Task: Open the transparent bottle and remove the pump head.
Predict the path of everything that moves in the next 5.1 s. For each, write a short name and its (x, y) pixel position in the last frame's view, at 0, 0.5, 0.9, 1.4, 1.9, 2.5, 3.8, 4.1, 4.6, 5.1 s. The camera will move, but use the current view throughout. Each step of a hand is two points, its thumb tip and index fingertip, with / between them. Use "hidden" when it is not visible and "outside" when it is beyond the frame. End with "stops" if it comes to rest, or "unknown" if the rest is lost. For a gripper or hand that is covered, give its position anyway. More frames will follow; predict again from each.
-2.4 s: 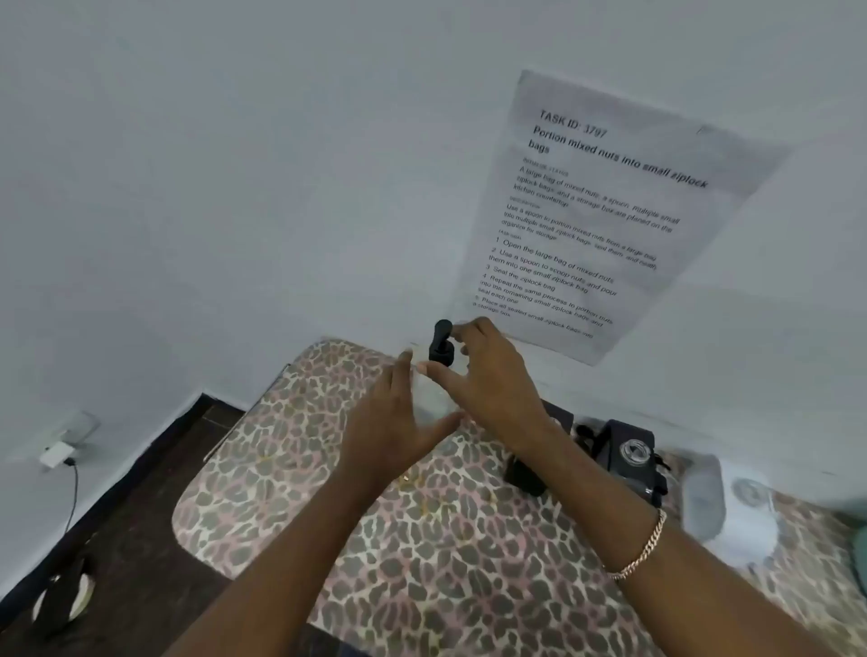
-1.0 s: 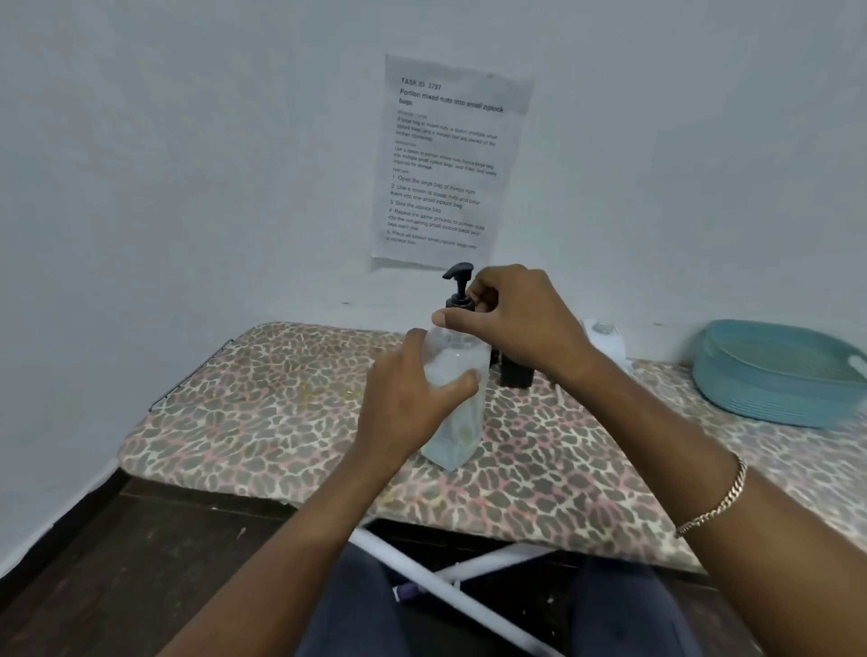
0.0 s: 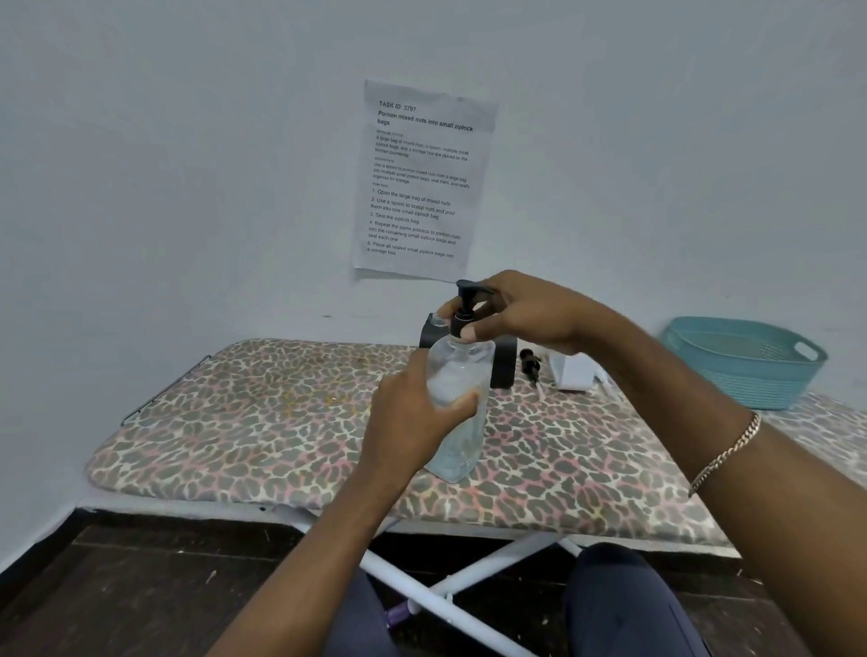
black pump head with tube: (463, 322) (461, 319) (461, 320) (464, 320) (462, 318) (470, 285) (354, 164) (299, 233) (315, 364) (318, 391)
left hand: (476, 386)/(440, 355) (473, 385)/(437, 358) (473, 386)/(438, 360) (474, 388)/(440, 361) (474, 386)/(440, 358) (479, 388)/(441, 350) (358, 301)/(355, 287) (315, 335)/(317, 334) (308, 427)/(308, 429) (312, 435)/(303, 431)
right hand: (464, 339)/(449, 320) (463, 332)/(451, 307) (463, 330)/(451, 307) (469, 327)/(456, 299) (470, 325)/(455, 287) (483, 293)/(468, 267) (377, 151)/(354, 131) (325, 225)/(310, 230) (330, 344)/(323, 347) (318, 376)/(317, 383)

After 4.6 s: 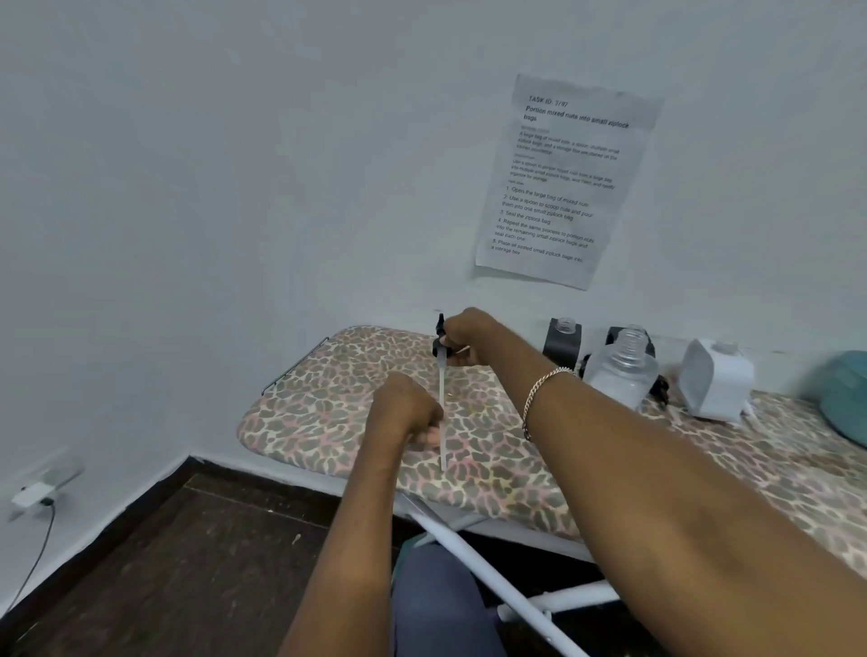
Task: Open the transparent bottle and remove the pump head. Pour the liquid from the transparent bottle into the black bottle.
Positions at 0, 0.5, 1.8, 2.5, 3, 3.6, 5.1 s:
transparent bottle: (619, 381) (619, 381) (592, 418) (511, 382) (515, 382) (556, 392) (552, 400)
black pump head with tube: (442, 360) (437, 387) stops
black square bottle: (561, 348) (561, 348) (561, 348) (563, 356) (568, 353) (714, 443) (689, 464)
left hand: (432, 422)/(432, 423) (432, 430)/(422, 425) (626, 410)/(579, 381) (542, 369)/(499, 349) (544, 367)/(504, 346) (603, 401)/(560, 372) (581, 440)/(586, 377)
right hand: (452, 342)/(448, 344) (435, 371)/(435, 378) (646, 298)/(648, 304) (532, 345)/(571, 357) (559, 349)/(582, 356) (704, 449)/(737, 444) (672, 489)/(698, 445)

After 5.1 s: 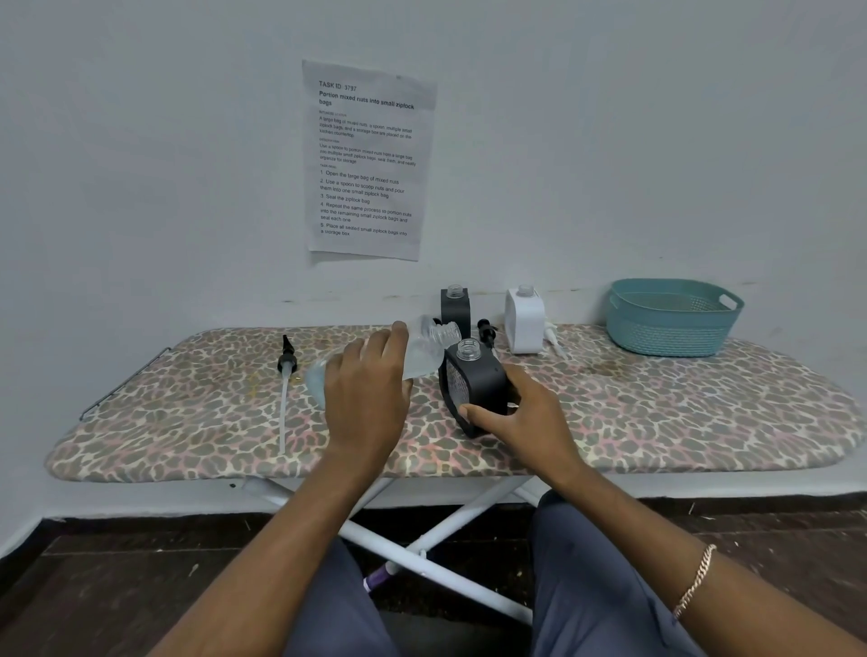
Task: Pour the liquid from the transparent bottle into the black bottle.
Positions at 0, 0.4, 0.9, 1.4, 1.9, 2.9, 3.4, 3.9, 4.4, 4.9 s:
left hand: (400, 389)/(391, 332) (393, 384)/(394, 327) (387, 384)/(395, 326) (383, 380)/(397, 323) stops

